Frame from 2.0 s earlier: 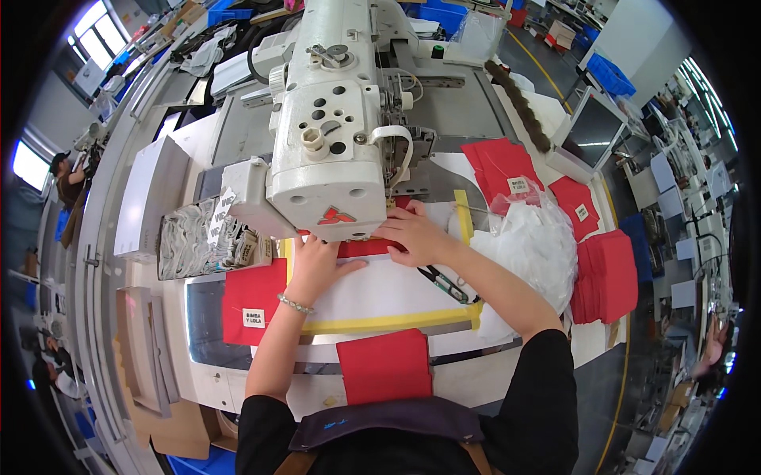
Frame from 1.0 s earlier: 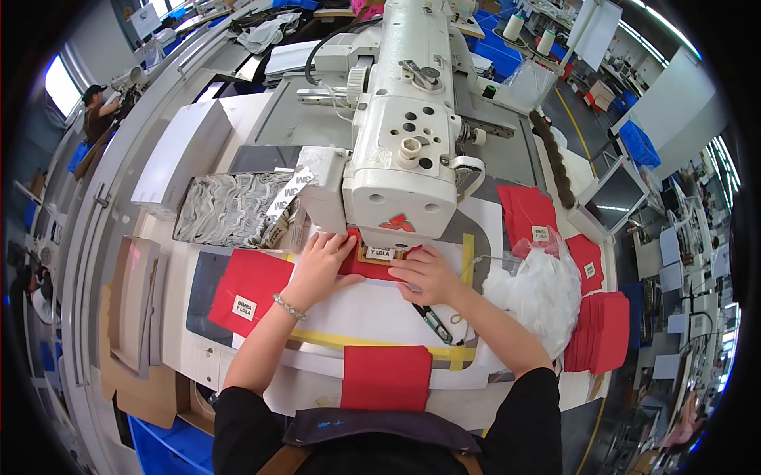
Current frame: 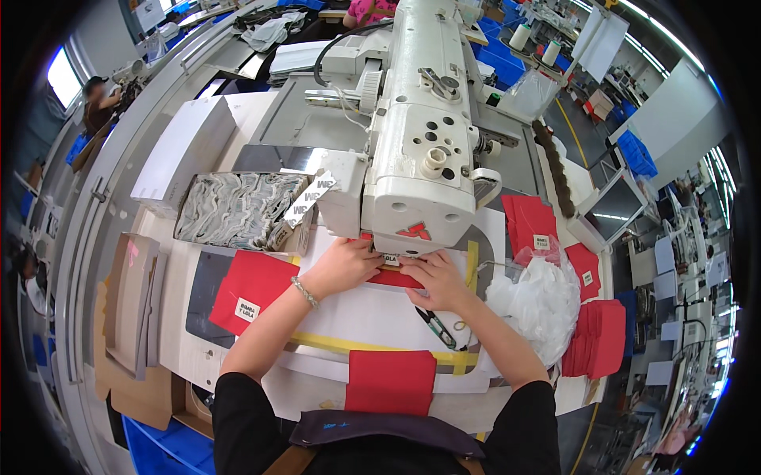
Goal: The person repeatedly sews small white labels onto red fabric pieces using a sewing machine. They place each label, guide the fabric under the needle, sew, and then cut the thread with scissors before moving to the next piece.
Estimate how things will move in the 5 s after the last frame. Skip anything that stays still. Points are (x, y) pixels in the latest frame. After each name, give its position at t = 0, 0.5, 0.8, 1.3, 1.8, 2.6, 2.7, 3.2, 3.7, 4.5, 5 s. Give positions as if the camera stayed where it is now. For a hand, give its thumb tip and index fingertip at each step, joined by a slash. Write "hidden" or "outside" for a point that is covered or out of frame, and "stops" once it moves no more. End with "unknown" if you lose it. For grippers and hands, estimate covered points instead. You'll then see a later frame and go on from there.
left hand: (373, 273)/(378, 263) (380, 273)/(393, 265) (378, 272)/(388, 265) (378, 272)/(378, 261) (379, 270)/(378, 262) (378, 276)/(383, 262) (379, 276)/(384, 262) (381, 273)/(388, 264) (379, 275)/(389, 264) (370, 260)/(372, 255) (359, 264)/(362, 252)
right hand: (408, 291)/(405, 272) (407, 291)/(405, 271) (406, 290)/(404, 271) (406, 290)/(404, 271) (406, 291)/(405, 273) (405, 289)/(405, 272) (405, 289)/(405, 272) (404, 288)/(405, 272) (403, 290)/(402, 274) (410, 276)/(413, 269) (411, 276)/(415, 270)

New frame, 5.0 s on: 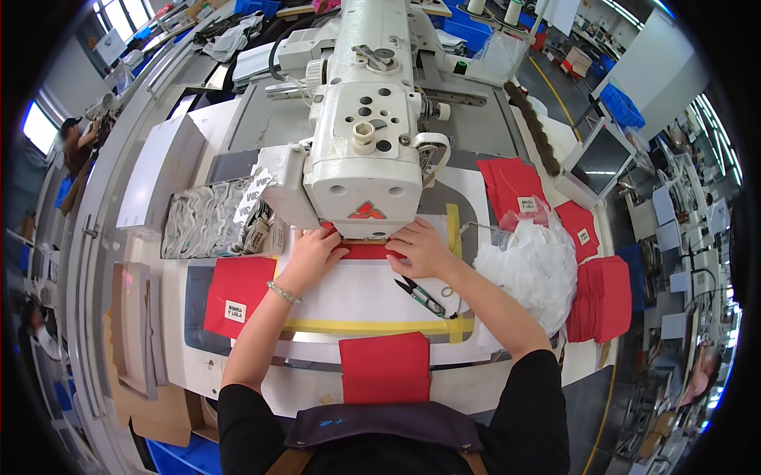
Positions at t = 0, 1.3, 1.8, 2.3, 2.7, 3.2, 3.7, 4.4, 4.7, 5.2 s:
red fabric piece: (365, 251) (385, 257) (371, 265) (371, 264) (374, 265) (342, 270) (315, 292) (313, 289) (287, 272) (297, 276)
white brand label: hidden (386, 239) (378, 275) (379, 274) (380, 273) (365, 282) (336, 300) (335, 299) hidden hidden
thread snips: (422, 296) (422, 296) (422, 296) (422, 296) (445, 316) (456, 279) (384, 263) (373, 265) (404, 265) (361, 253)
left hand: (341, 254)/(342, 242) (369, 269)/(371, 262) (356, 311)/(362, 299) (349, 310)/(360, 295) (339, 300)/(349, 288) (349, 316)/(358, 308) (327, 350)/(331, 338) (319, 335)/(321, 326) (268, 272)/(266, 276) (274, 285)/(273, 284)
right hand: (393, 258)/(396, 251) (417, 265)/(416, 262) (416, 302)/(415, 301) (447, 313)/(458, 298) (449, 318)/(455, 312) (465, 290)/(463, 276) (401, 273)/(381, 252) (389, 272)/(375, 255) (418, 272)/(409, 252) (379, 261)/(368, 244)

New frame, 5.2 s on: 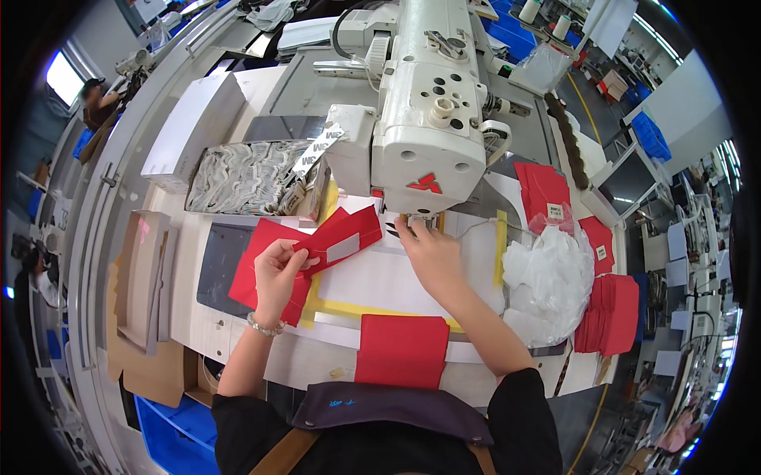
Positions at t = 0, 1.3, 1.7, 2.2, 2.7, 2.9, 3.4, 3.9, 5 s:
red fabric piece: (339, 240) (316, 276) (315, 275) (287, 265) (296, 261) stops
white brand label: hidden (329, 297) (331, 297) (290, 287) (286, 286) stops
thread snips: (398, 230) (467, 253) (491, 273) (490, 276) (483, 276) (482, 275) (486, 281) stops
thin white backing sheet: hidden hidden hidden hidden hidden (404, 291) (422, 300) (420, 293) (422, 248)
left hand: (303, 251)/(302, 249) (300, 301)/(297, 298) (300, 294)/(293, 276) (264, 274)/(262, 261) (310, 269)/(310, 253) (396, 295)/(402, 275) (409, 301)/(409, 293) (412, 302)/(416, 281) (415, 286)/(423, 244)
right hand: (410, 242)/(403, 223) (473, 264)/(474, 243) (495, 280)/(498, 260) (491, 282)/(496, 263) (482, 283)/(490, 265) (478, 281)/(488, 263) (435, 303)/(441, 288) (428, 307)/(433, 282) (424, 269)/(430, 243)

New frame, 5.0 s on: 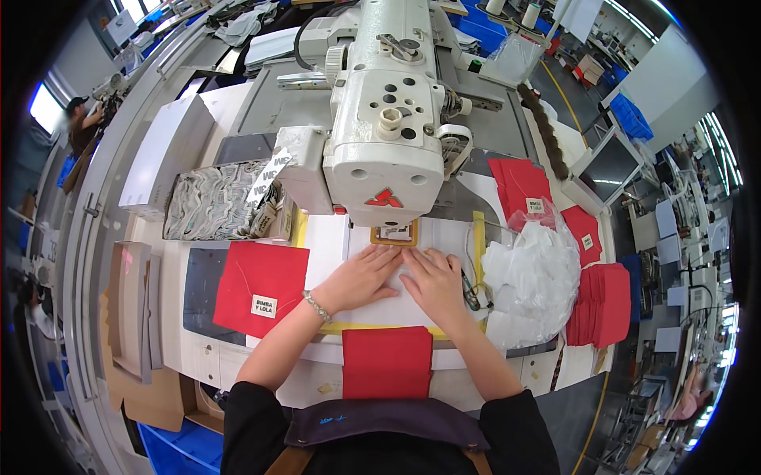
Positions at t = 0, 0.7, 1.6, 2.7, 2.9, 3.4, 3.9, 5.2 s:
red fabric piece: (386, 362) (386, 362) (386, 362) (386, 362) (386, 362) (386, 362) (391, 367) (397, 346)
left hand: (396, 295)/(401, 252) (399, 287)/(388, 239) (404, 275)/(380, 231) (420, 285)/(403, 240) (423, 281)/(403, 239) (426, 278)/(404, 242) (412, 340)/(418, 325) (413, 340)/(425, 326)
right hand: (403, 278)/(407, 251) (401, 278)/(402, 252) (404, 277)/(402, 253) (408, 277)/(407, 256) (411, 278)/(408, 255) (409, 281)/(408, 259) (437, 335)/(438, 322) (427, 364)/(418, 346)

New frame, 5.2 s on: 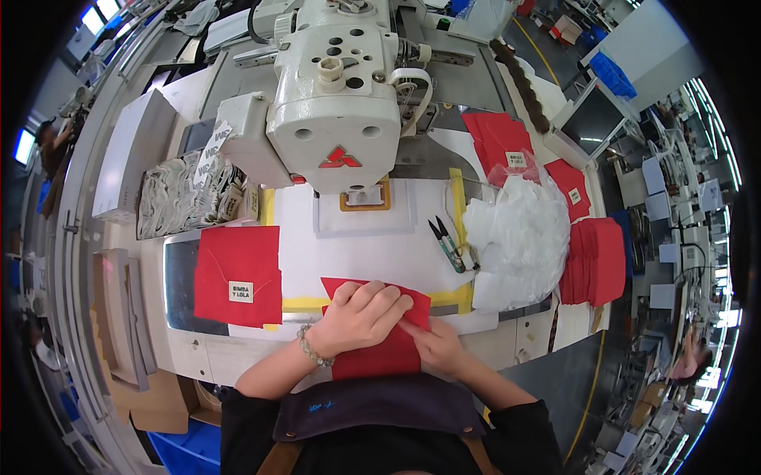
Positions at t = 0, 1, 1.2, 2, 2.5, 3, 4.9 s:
red fabric piece: (380, 318) (423, 226) (416, 214) (372, 217) (363, 210) stops
left hand: (396, 311)/(406, 295) (377, 254)/(388, 241) (370, 245)/(380, 232) (334, 242)/(344, 230) (335, 228)/(339, 216) (334, 239)/(323, 218) (328, 250)/(332, 226)
right hand: (415, 333)/(404, 316) (439, 257)/(453, 208) (432, 243)/(442, 196) (405, 234)/(402, 193) (399, 228)/(390, 212) (402, 227)/(394, 215) (409, 231)/(402, 207)

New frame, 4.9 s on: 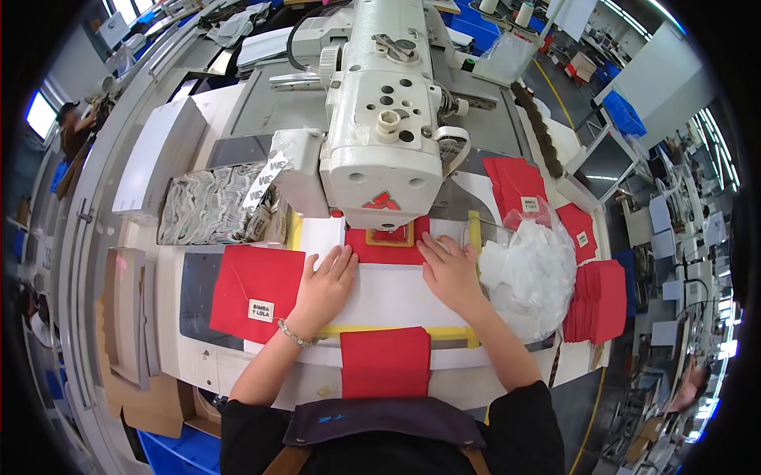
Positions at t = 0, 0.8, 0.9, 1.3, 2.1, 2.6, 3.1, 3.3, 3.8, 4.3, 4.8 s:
white brand label: hidden hidden hidden hidden hidden hidden (258, 212) (349, 289) (387, 250) (388, 233) (389, 232)
left hand: (347, 279)/(353, 257) (366, 292)/(356, 259) (364, 292)/(355, 259) (363, 291)/(353, 258) (361, 292)/(352, 258) (254, 233)/(254, 226) (263, 220)/(263, 217) (352, 280)/(352, 274) (372, 258)/(371, 238) (380, 275)/(379, 242) (392, 281)/(382, 242)
right hand: (425, 267)/(421, 244) (418, 292)/(425, 263) (436, 290)/(442, 265) (492, 297)/(493, 291) (487, 281)/(493, 260) (488, 280)/(494, 259) (479, 281)/(488, 258) (402, 295)/(406, 272) (394, 246)/(395, 239) (395, 228)/(398, 224) (394, 227)/(397, 222)

